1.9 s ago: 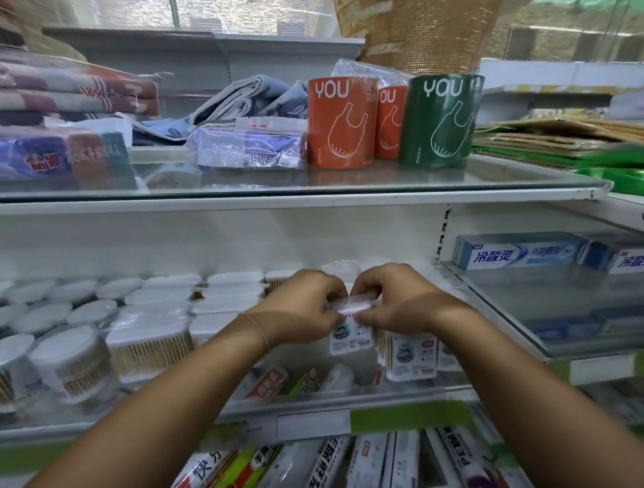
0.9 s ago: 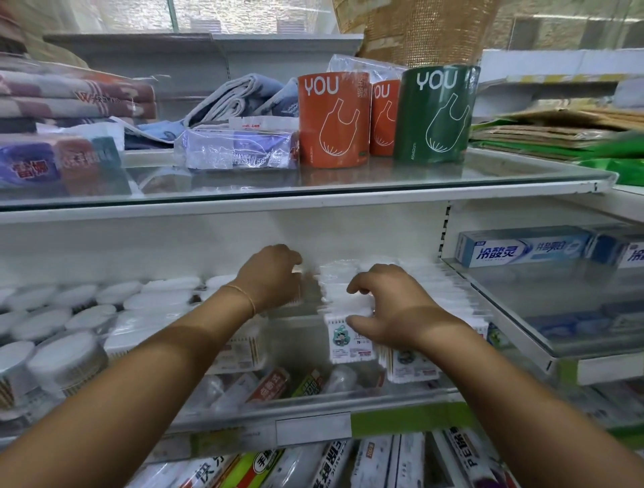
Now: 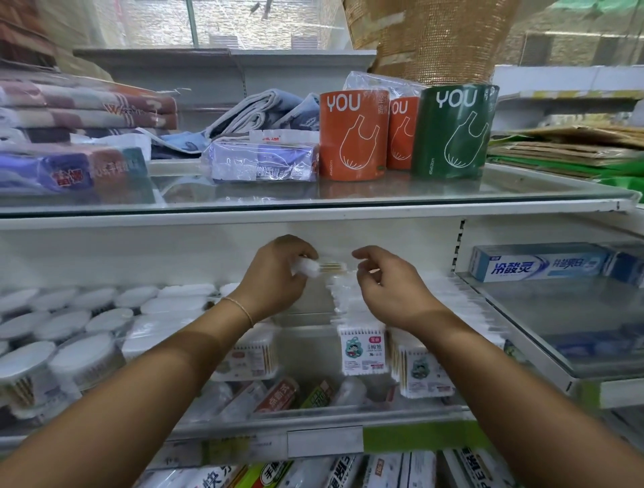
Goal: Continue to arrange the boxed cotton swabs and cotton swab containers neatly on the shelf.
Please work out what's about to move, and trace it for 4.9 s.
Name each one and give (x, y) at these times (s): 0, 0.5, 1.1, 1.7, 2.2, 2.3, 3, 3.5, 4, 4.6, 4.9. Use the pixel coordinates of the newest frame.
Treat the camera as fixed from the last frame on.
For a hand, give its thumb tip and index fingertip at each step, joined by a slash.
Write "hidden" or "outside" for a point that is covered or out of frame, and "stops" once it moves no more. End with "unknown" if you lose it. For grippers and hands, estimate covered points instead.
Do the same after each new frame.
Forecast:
flat cotton swab packet: (320, 268) (342, 272) (348, 300) (374, 360) (378, 361) (379, 361) (378, 363) (374, 360) (366, 365) stops
rectangular cotton swab box: (245, 356) (245, 356) (245, 356) (245, 356) (245, 356) (245, 356) (245, 356) (245, 356) (245, 356) (237, 358) (268, 314)
left hand: (303, 272)/(313, 260) (310, 266)/(306, 228) (340, 273)/(338, 260) (387, 338)/(384, 321) (370, 360)/(384, 330) (370, 360)/(385, 330) (374, 360)/(382, 329) (381, 347)/(381, 317) (257, 306)/(264, 305) (242, 321)/(247, 328) (270, 310)/(273, 301)
right hand: (362, 267)/(351, 249) (364, 262)/(366, 242) (367, 301)/(365, 287) (370, 352)/(371, 308) (370, 357)/(377, 329) (371, 358)/(378, 331) (376, 356)/(378, 331) (369, 335)/(369, 320) (279, 312)/(272, 294) (252, 359)/(251, 327) (290, 319)/(281, 292)

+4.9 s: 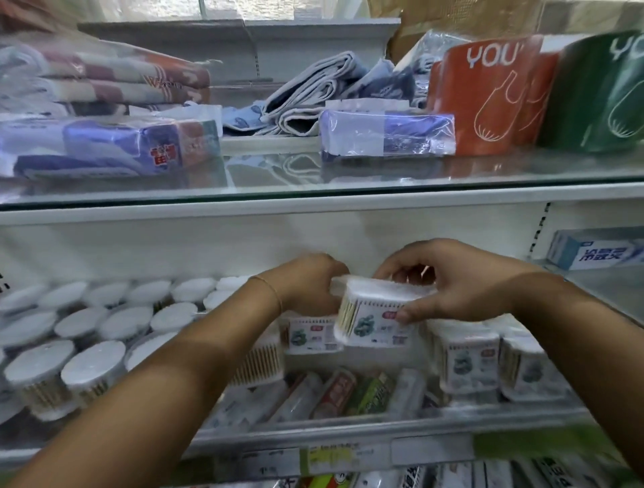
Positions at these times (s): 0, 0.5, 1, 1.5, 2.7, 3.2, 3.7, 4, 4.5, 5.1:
rectangular cotton swab box: (377, 313) (385, 293) (375, 272) (366, 296) hidden hidden hidden hidden (358, 277) (358, 277)
rectangular cotton swab box: (312, 333) (312, 333) (312, 333) (312, 333) (325, 333) (384, 321) (378, 306) (376, 306) (374, 309) (382, 309)
rectangular cotton swab box: (296, 294) (296, 294) (296, 294) (296, 294) (296, 294) (296, 294) (303, 300) (308, 304) (317, 311) (333, 322)
left hand: (348, 305)/(347, 293) (358, 305)/(350, 283) (355, 304)/(348, 286) (354, 304)/(345, 284) (315, 318)/(326, 313) (374, 307)/(380, 302) (354, 297)/(359, 281) (344, 290)/(348, 279) (309, 305)/(316, 289) (335, 313)/(339, 292)
right hand: (393, 317)/(375, 285) (397, 290)/(380, 266) (384, 269)/(377, 247) (371, 288)/(369, 275) (355, 320)/(345, 297) (387, 335)/(388, 298) (387, 303)/(380, 285) (380, 304)/(374, 282) (377, 301)/(371, 278) (384, 301)/(372, 281)

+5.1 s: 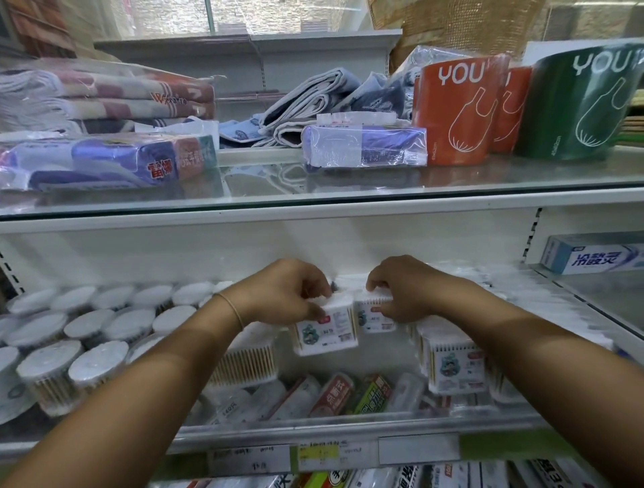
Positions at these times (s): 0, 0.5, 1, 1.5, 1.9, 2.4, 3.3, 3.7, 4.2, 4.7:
rectangular cotton swab box: (374, 312) (368, 305) (362, 299) (356, 292) (356, 292) hidden hidden hidden hidden hidden
rectangular cotton swab box: (324, 324) (388, 326) (382, 321) (376, 330) (376, 330) (376, 330) (376, 330) hidden hidden hidden
rectangular cotton swab box: (306, 279) (306, 279) (306, 279) (313, 290) (315, 295) (336, 269) (377, 310) (381, 341) (385, 349) (388, 348)
left hand: (326, 315)/(332, 295) (389, 320)/(386, 303) (384, 316)/(361, 296) (310, 279)/(302, 273) (307, 292)/(303, 285) (327, 285)/(328, 255) (361, 303)/(355, 258) (374, 339)/(372, 302) (376, 350)/(379, 290) (374, 354)/(379, 297)
right hand: (376, 305)/(366, 285) (388, 294)/(372, 293) (380, 300)/(372, 289) (378, 296)/(373, 295) (367, 286)/(359, 284) (355, 229)/(355, 241) (394, 300)/(388, 285) (401, 332)/(387, 310) (375, 342)/(377, 317) (375, 343)/(380, 319)

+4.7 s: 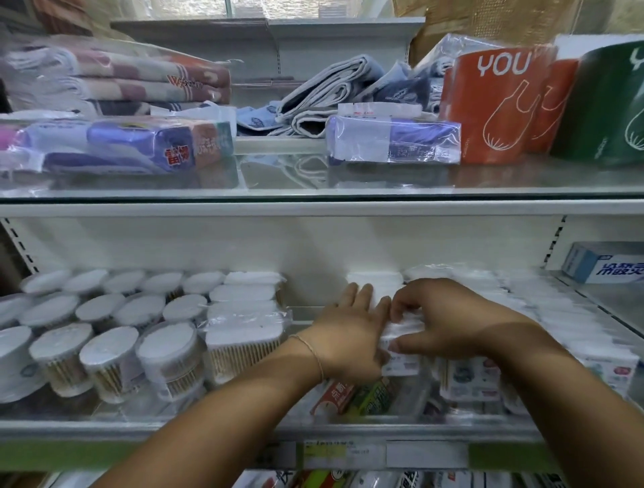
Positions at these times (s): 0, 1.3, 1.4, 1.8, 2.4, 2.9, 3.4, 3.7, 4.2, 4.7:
rectangular cotton swab box: (401, 350) (384, 352) stops
rectangular cotton swab box: (245, 346) (261, 350) (268, 328) (304, 268) (313, 252) (317, 244) (313, 267) (312, 285) (308, 294) hidden
rectangular cotton swab box: (243, 310) (243, 310) (243, 310) (243, 310) (243, 310) (243, 310) (243, 310) (243, 310) (243, 310) (239, 331)
left hand: (385, 355)/(393, 297) (257, 296)/(251, 316) (256, 272)/(254, 301) (281, 252)/(293, 253) (296, 253)/(301, 229) (310, 246)/(304, 244) (297, 263)/(297, 243) (296, 281)/(290, 274) (263, 276)/(259, 271) (249, 331)/(258, 300)
right hand: (387, 344)/(393, 320) (267, 356)/(270, 321) (277, 337)/(279, 304) (314, 286)/(307, 255) (327, 256)/(342, 229) (321, 238)/(321, 233) (317, 272)/(315, 251) (313, 285)/(310, 263) (314, 289)/(316, 279) (251, 336)/(256, 312)

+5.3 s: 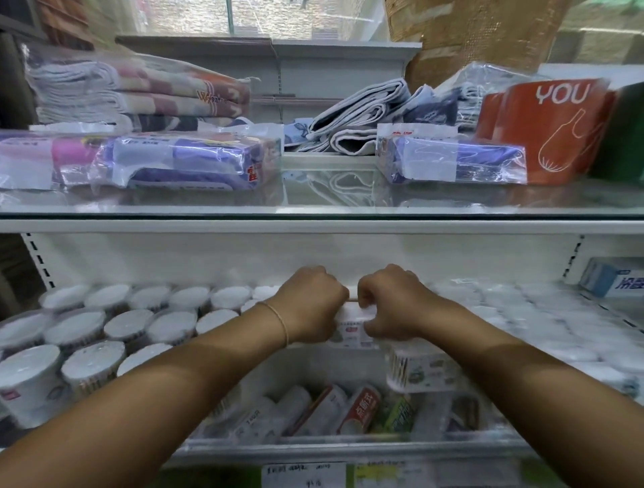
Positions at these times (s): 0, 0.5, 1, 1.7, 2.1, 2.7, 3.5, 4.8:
rectangular cotton swab box: (352, 327) (352, 323) (349, 322) (323, 325) stops
rectangular cotton swab box: (286, 315) (286, 315) (286, 315) (239, 329) (252, 304) (307, 292) (346, 337) (347, 341)
rectangular cotton swab box: hidden hidden hidden hidden (266, 311) (266, 311) (266, 311) (281, 284)
left hand: (341, 315)/(347, 296) (342, 321)/(337, 298) (340, 326)/(339, 294) (287, 330)/(282, 301) (301, 289)/(314, 250) (320, 298)/(315, 281) (331, 337)/(334, 298) (288, 283)/(286, 267)
right hand: (362, 322)/(359, 306) (366, 310)/(354, 296) (365, 314)/(351, 300) (335, 299)/(339, 285) (355, 285)/(332, 269) (349, 299)/(355, 261) (348, 339)/(337, 308) (348, 337)/(343, 313)

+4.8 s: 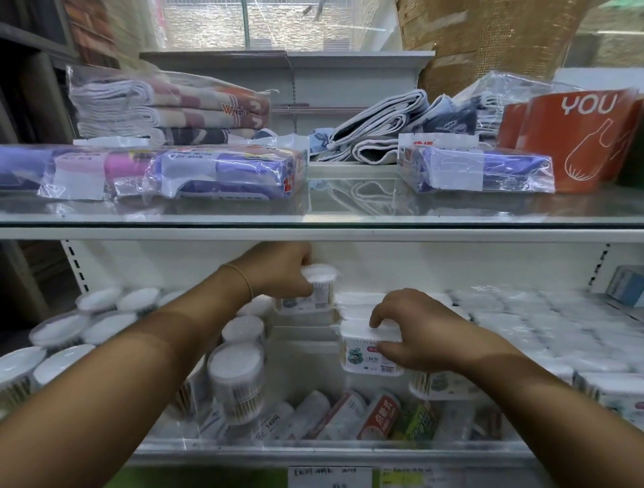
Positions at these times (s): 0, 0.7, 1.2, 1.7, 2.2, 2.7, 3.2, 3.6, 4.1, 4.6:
rectangular cotton swab box: (307, 290) (370, 360) (377, 375) (384, 372) (385, 371) (388, 372) (392, 374) (389, 375) (371, 375) (350, 371)
left hand: (311, 288)/(308, 273) (373, 354)/(377, 325) (381, 374)/(379, 328) (389, 375)/(379, 306) (384, 374)/(377, 305) (387, 373)/(378, 304) (387, 373)/(380, 306) (388, 377)/(382, 313) (380, 378)/(376, 304) (356, 362)/(353, 303)
right hand: (370, 342)/(364, 319) (406, 293)/(386, 292) (384, 316)/(369, 307) (383, 318)/(368, 306) (388, 317)/(369, 304) (388, 319)/(371, 304) (389, 320)/(373, 305) (390, 320)/(377, 308) (385, 304)/(377, 296) (379, 290)/(363, 287)

